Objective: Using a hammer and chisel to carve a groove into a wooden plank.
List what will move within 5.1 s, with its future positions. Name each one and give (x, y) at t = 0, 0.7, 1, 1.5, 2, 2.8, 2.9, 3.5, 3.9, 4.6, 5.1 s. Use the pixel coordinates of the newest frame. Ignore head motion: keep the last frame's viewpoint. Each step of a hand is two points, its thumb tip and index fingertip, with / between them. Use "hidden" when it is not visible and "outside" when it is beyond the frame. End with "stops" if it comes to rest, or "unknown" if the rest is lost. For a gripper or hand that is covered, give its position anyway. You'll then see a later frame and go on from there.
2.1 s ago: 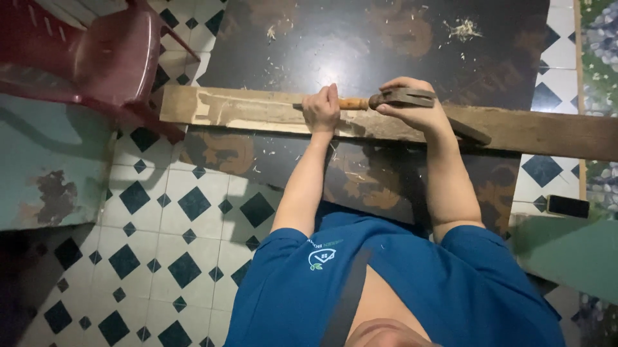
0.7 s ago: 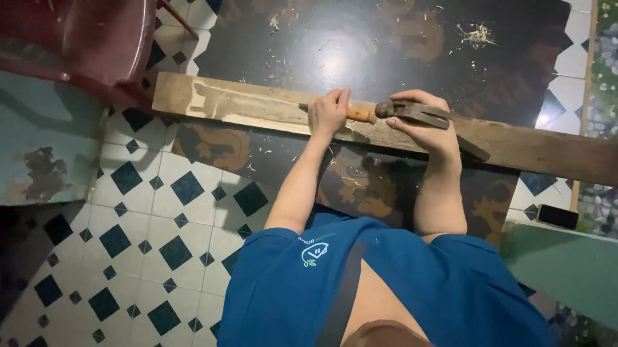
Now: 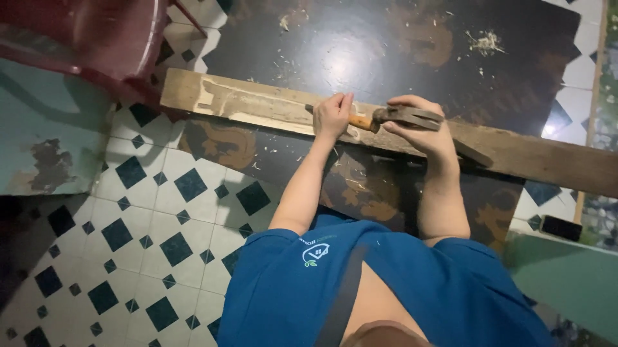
wooden-handled chisel: (343, 117) (345, 114) (345, 111) (343, 108) (341, 110) (340, 104) stops
left hand: (351, 94)/(344, 109) (355, 93)/(345, 107) (353, 91)/(346, 104) (351, 88)/(343, 103) (346, 87)/(341, 103) (342, 82)/(338, 98) stops
right hand: (379, 124)/(386, 103) (389, 132)/(395, 110) (388, 134)/(395, 111) (386, 137)/(393, 115) (386, 127)/(390, 107) (386, 125)/(391, 106) (378, 128)/(384, 108) (385, 126)/(392, 105) (383, 126)/(387, 107) (383, 124)/(390, 104) (378, 120)/(384, 102)

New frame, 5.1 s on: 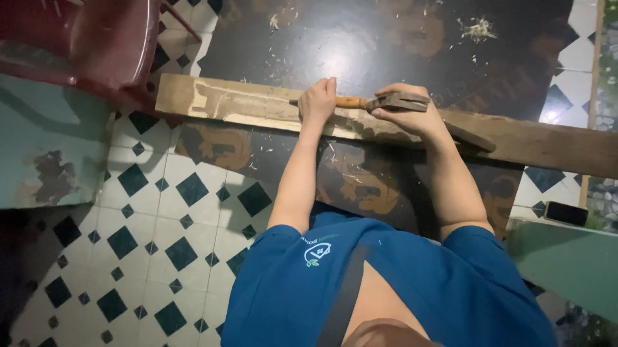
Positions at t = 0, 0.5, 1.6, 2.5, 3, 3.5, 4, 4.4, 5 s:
claw hammer: (402, 103) (407, 104) (393, 105) (414, 116) (428, 127) (430, 130) (416, 116) (424, 117) (434, 118)
wooden-handled chisel: (330, 102) (330, 103) (322, 103) (337, 110) (340, 104) (349, 112) (342, 105) (350, 105) (352, 100)
left hand: (336, 80)/(331, 94) (336, 81)/(331, 93) (327, 81)/(324, 93) (344, 88)/(341, 100) (344, 83)/(343, 93) (359, 95)/(353, 104) (351, 84)/(343, 98) (359, 86)/(353, 98) (357, 77)/(354, 92)
right hand: (371, 114)/(376, 95) (377, 117)/(381, 99) (359, 123)/(363, 103) (381, 126)/(386, 106) (393, 139)/(398, 115) (398, 140)/(405, 118) (386, 122)/(394, 100) (393, 124)/(402, 102) (401, 125)/(411, 104)

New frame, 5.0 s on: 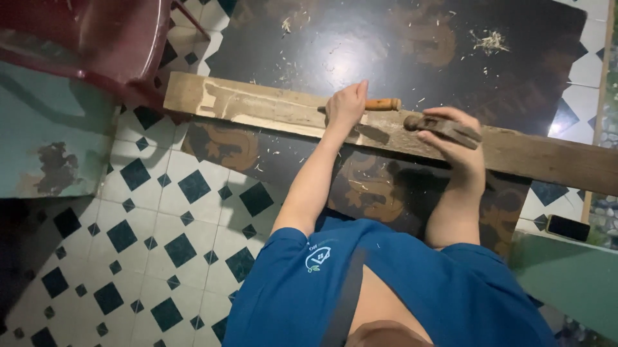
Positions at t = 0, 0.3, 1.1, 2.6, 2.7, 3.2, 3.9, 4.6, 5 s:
claw hammer: (445, 129) (433, 122) (451, 109) (439, 107) (447, 105) (432, 104) (430, 107) (448, 135) (454, 143)
wooden-handled chisel: (361, 106) (362, 108) (361, 108) (354, 101) (351, 100) (354, 104) (351, 103) (355, 89) (360, 99)
left hand: (367, 83)/(363, 97) (368, 84)/(364, 97) (367, 86)/(362, 97) (354, 76)/(356, 93) (352, 75)/(352, 91) (360, 81)/(359, 93) (355, 79)/(353, 98) (371, 94)/(364, 84) (371, 102)/(368, 93)
right hand: (411, 134)/(422, 113) (403, 125)/(412, 105) (415, 115)/(429, 94) (404, 115)/(411, 97) (412, 110)/(420, 93) (397, 109)/(403, 97) (394, 118)/(400, 103) (420, 140)/(425, 118) (425, 143)/(430, 123)

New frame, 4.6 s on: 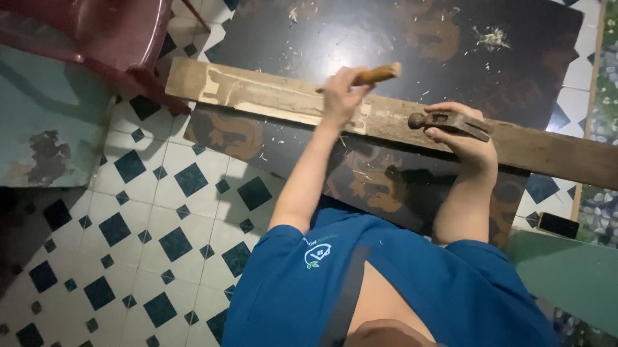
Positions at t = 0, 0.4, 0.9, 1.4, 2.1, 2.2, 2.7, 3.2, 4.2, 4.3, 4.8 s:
claw hammer: (452, 123) (457, 132) (479, 112) (439, 76) (451, 92) (453, 89) (426, 86) (420, 90) (454, 93) (451, 85) (438, 88)
wooden-handled chisel: (360, 79) (363, 91) (361, 87) (360, 87) (364, 93) (363, 90) stops
left hand: (376, 84)/(369, 75) (374, 93)/(372, 85) (374, 92)/(370, 83) (373, 89)/(368, 80) (379, 98)/(378, 87) (378, 97)/(376, 86) (376, 94)/(372, 83) (377, 93)/(368, 83) (383, 98)/(372, 87) (382, 98)/(372, 87) (377, 96)/(370, 84)
right hand: (424, 129)/(429, 108) (429, 132)/(434, 112) (440, 115)/(448, 95) (419, 79)/(423, 71) (419, 95)/(423, 84) (418, 92)/(422, 81) (392, 99)/(400, 91) (389, 96)/(394, 90) (420, 95)/(425, 85) (414, 89)/(419, 80) (405, 96)/(411, 91)

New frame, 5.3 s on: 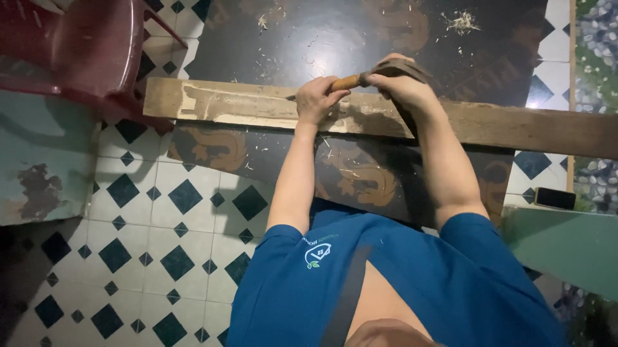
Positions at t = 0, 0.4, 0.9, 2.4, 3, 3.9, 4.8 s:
claw hammer: (396, 71) (388, 76) (403, 62) (406, 66) (402, 83) (407, 73) (410, 85)
left hand: (350, 94)/(341, 86) (346, 90)/(336, 83) (346, 87)/(333, 81) (343, 93)/(337, 86) (336, 92)/(328, 83) (353, 97)/(348, 86) (352, 89)/(340, 88)
right hand: (369, 81)/(375, 76) (357, 89)/(364, 84) (362, 70)/(372, 67) (377, 71)/(384, 67) (370, 94)/(378, 89) (381, 78)/(386, 70) (382, 93)/(387, 88)

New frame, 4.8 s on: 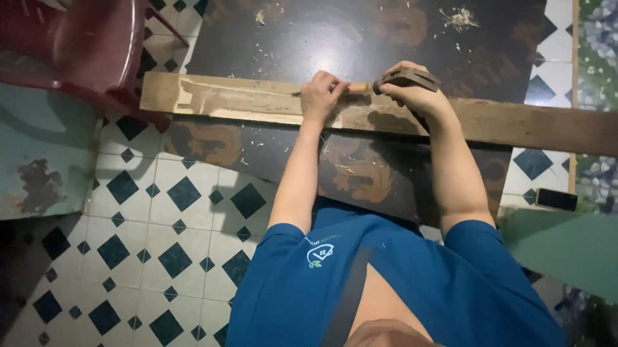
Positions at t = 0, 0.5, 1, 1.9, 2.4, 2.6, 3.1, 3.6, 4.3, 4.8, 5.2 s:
claw hammer: (407, 80) (415, 87) (406, 86) (408, 92) (419, 89) (434, 99) (435, 90) (436, 92) (416, 92) (420, 96) (421, 96)
wooden-handled chisel: (333, 90) (337, 93) (331, 90) (336, 85) (342, 93) (345, 91) (354, 98) (345, 92) (343, 96) (353, 105) (352, 104)
left hand: (350, 85)/(339, 84) (359, 100)/(347, 93) (350, 93)/(338, 88) (359, 87)/(339, 90) (363, 97)/(346, 96) (365, 100)/(347, 95) (377, 106)/(361, 95) (367, 96)/(355, 88) (356, 105)/(345, 90) unknown
right hand: (379, 87)/(384, 82) (387, 92)/(390, 82) (378, 89)/(379, 79) (383, 98)/(383, 84) (395, 94)/(396, 77) (406, 103)/(409, 85) (418, 85)/(412, 78) (404, 90)/(406, 79) (386, 92)/(389, 87) (390, 98)/(391, 93) (391, 95)/(393, 90)

